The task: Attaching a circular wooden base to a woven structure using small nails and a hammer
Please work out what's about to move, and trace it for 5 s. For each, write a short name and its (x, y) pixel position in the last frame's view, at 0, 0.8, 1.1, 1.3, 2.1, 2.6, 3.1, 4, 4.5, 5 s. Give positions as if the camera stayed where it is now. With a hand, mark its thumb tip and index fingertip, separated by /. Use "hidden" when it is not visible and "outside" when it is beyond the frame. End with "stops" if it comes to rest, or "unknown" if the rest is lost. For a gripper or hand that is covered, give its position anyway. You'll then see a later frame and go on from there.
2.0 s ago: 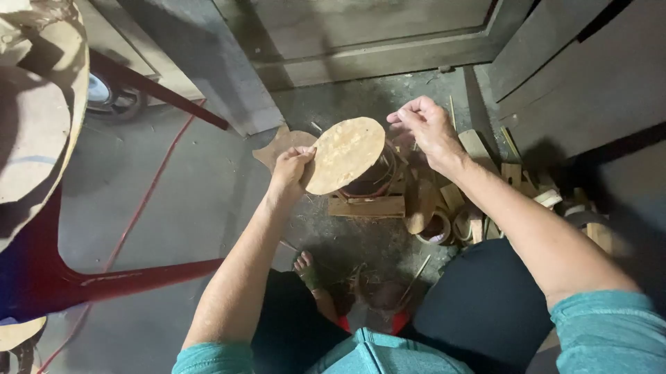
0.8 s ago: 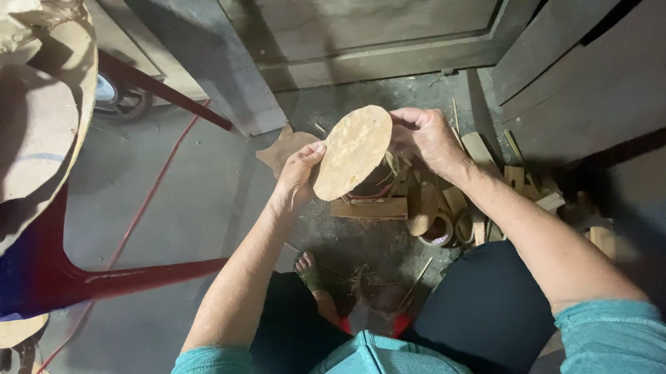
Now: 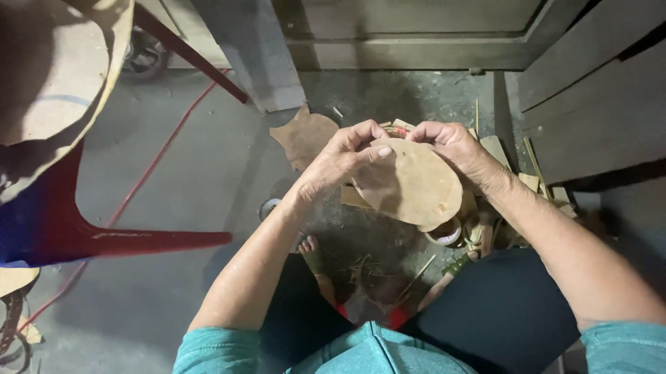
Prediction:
round tan wooden disc: (407, 183) (358, 184) (359, 195) (370, 197) (386, 183) (381, 184) (365, 177) (405, 182) (448, 193) (455, 194)
claw hammer with black grip: (490, 238) (490, 238) (490, 238) (490, 238) (490, 238) (490, 239) (517, 240) (596, 211) (501, 202) (497, 215)
left hand: (392, 158)/(392, 150) (344, 154)/(340, 148) (357, 167)/(357, 162) (366, 170)/(368, 165) (354, 152)/(356, 150) (348, 151)/(349, 153) (338, 158)/(341, 156) (382, 157)/(387, 152) (413, 173)/(423, 165) (421, 182)/(429, 170)
right hand: (415, 147)/(412, 144) (448, 217)/(446, 212) (434, 213)/(433, 204) (429, 213)/(428, 200) (508, 262)/(493, 248) (509, 269)/(484, 245) (523, 232)/(513, 231) outside (539, 139)/(554, 139) (511, 160)/(519, 155)

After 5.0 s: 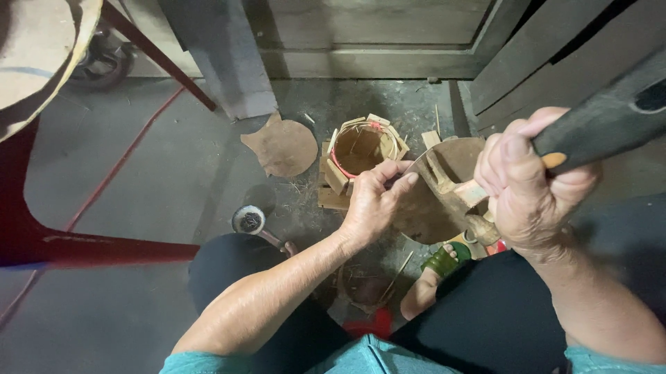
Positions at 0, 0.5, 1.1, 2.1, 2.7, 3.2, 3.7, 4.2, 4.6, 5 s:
round tan wooden disc: (442, 190) (445, 180) (452, 175) (441, 185) (439, 187) (437, 187) (426, 209) (423, 202) (426, 203) (433, 199)
claw hammer with black grip: (536, 161) (549, 197) (550, 193) (540, 161) (547, 149) (509, 142) (450, 156) (464, 156) (456, 151) (458, 145)
left hand: (411, 180)/(417, 169) (408, 170)/(418, 165) (414, 174)/(423, 165) (412, 170)/(417, 160) (405, 165)/(413, 160) (410, 169)/(420, 160) (411, 170)/(419, 169) (404, 163)/(411, 163) (406, 164)/(412, 164) (410, 159)/(416, 159)
right hand: (509, 142)/(517, 137) (583, 220)/(582, 188) (599, 196)/(574, 186) (527, 144)/(538, 146) (518, 126)/(533, 119) (470, 129)/(473, 142) (406, 160)/(427, 142) (418, 157)/(423, 149) (407, 150)/(416, 149) (422, 136)/(432, 137)

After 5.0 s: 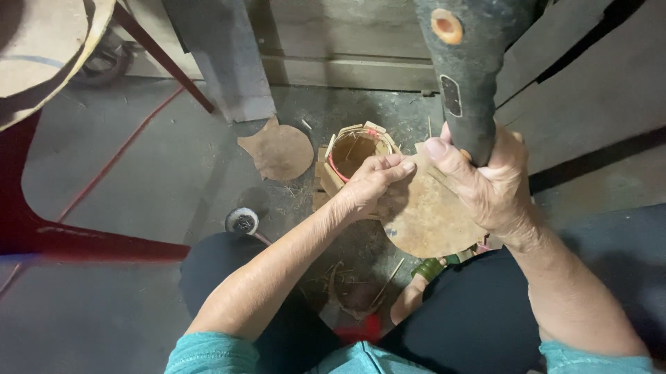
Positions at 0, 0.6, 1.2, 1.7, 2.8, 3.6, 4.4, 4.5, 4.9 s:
round tan wooden disc: (433, 206) (439, 204) (433, 180) (426, 178) (435, 164) (417, 175) (415, 172) (416, 171) (414, 182)
claw hammer with black grip: (472, 151) (479, 146) (537, 162) (554, 160) (567, 158) (557, 169) (543, 154) (548, 146) (540, 165)
left hand: (412, 165)/(418, 166) (420, 172)/(428, 166) (404, 157)/(415, 153) (407, 149)/(419, 143) (419, 160)/(412, 158) (408, 155)/(401, 162) (401, 157)/(394, 149) (402, 159)/(402, 151) (402, 150)/(400, 150)
right hand: (430, 143)/(439, 144) (440, 133)/(446, 138) (544, 145)/(549, 143) (665, 143)/(612, 141) outside/(635, 126) (597, 141)/(574, 152) (583, 110)/(560, 139) (617, 101)/(578, 127) (565, 144)/(550, 152)

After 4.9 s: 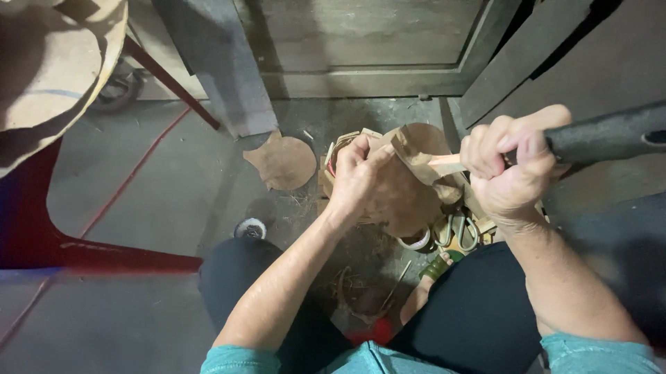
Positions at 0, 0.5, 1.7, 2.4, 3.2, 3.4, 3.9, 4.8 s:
round tan wooden disc: (403, 181) (403, 184) (404, 183) (410, 185) (408, 190) (415, 185) (423, 207) (409, 192)
claw hammer with black grip: (510, 156) (510, 150) (505, 152) (515, 152) (526, 147) (529, 143) (522, 175) (545, 156)
left hand: (389, 151)/(387, 151) (389, 155)/(384, 160) (388, 166)/(387, 162) (395, 170)/(387, 171) (401, 177)/(393, 175) (403, 179)/(401, 176) (410, 170)/(399, 175) (386, 162)/(382, 170)
right hand: (530, 134)/(519, 142) (551, 116)/(533, 131) (507, 129)/(509, 142) (544, 109)/(534, 137) (564, 96)/(551, 128) (565, 92)/(555, 123) (538, 146)/(540, 164) (569, 96)/(564, 134)

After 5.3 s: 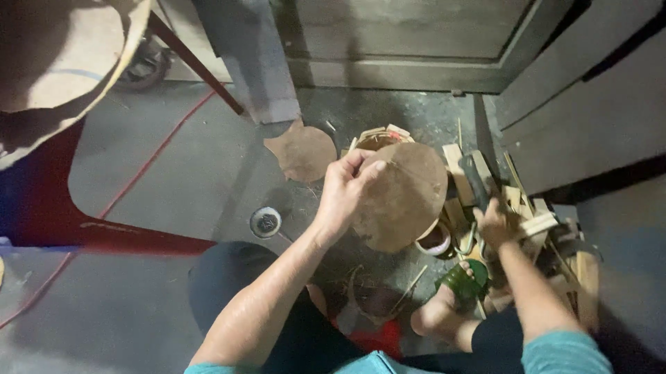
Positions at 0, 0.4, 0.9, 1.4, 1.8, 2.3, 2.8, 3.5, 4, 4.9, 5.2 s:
round tan wooden disc: (400, 196) (414, 175) (412, 164) (388, 162) (396, 188) (379, 127) (390, 122) (392, 153) (387, 152) (395, 120) (387, 151)
claw hammer with black grip: (488, 206) (490, 213) (465, 233) stops
left hand: (383, 167)/(383, 166) (392, 186)/(389, 187) (398, 181)/(400, 186) (399, 187)/(397, 196) (384, 168)/(386, 163) (342, 70)/(328, 50) (360, 126)/(357, 122) (362, 158)/(350, 146) (357, 159)/(345, 145) (356, 128)/(350, 105) (347, 157)/(343, 143)
right hand: (476, 209)/(493, 206) (489, 218)/(499, 214) (422, 186)/(421, 179) (415, 181)/(425, 200) (435, 154)/(445, 158) (392, 88)/(385, 78) (417, 92)/(415, 93) (413, 130)/(415, 129) (408, 130)/(413, 124) (427, 101)/(422, 98) (413, 128)/(415, 126)

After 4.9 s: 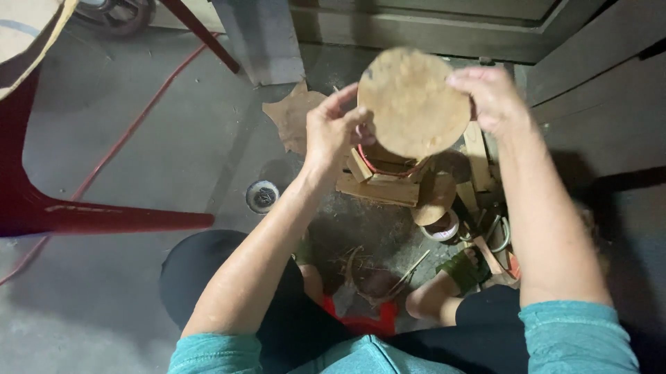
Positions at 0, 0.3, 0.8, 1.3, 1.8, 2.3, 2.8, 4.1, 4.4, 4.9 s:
round tan wooden disc: (414, 103) (401, 137) (397, 139) (395, 139) (395, 137) (402, 129) (402, 128) (396, 137) (386, 131) (391, 132)
left hand: (367, 114)/(362, 85) (355, 144)/(352, 127) (351, 146)/(346, 129) (350, 147)/(346, 130) (363, 147)/(349, 133) (366, 146)/(360, 138) (366, 144)/(358, 132) (362, 152)/(350, 138) (355, 144)/(345, 139) (353, 143)/(345, 138)
right hand: (455, 82)/(449, 78) (434, 112)/(437, 109) (429, 117)/(434, 114) (428, 116)/(437, 113) (424, 115)/(429, 108) (484, 120)/(478, 121) (382, 278)/(389, 272) (460, 146)/(457, 141) (431, 115)/(430, 104) (429, 122)/(434, 114)

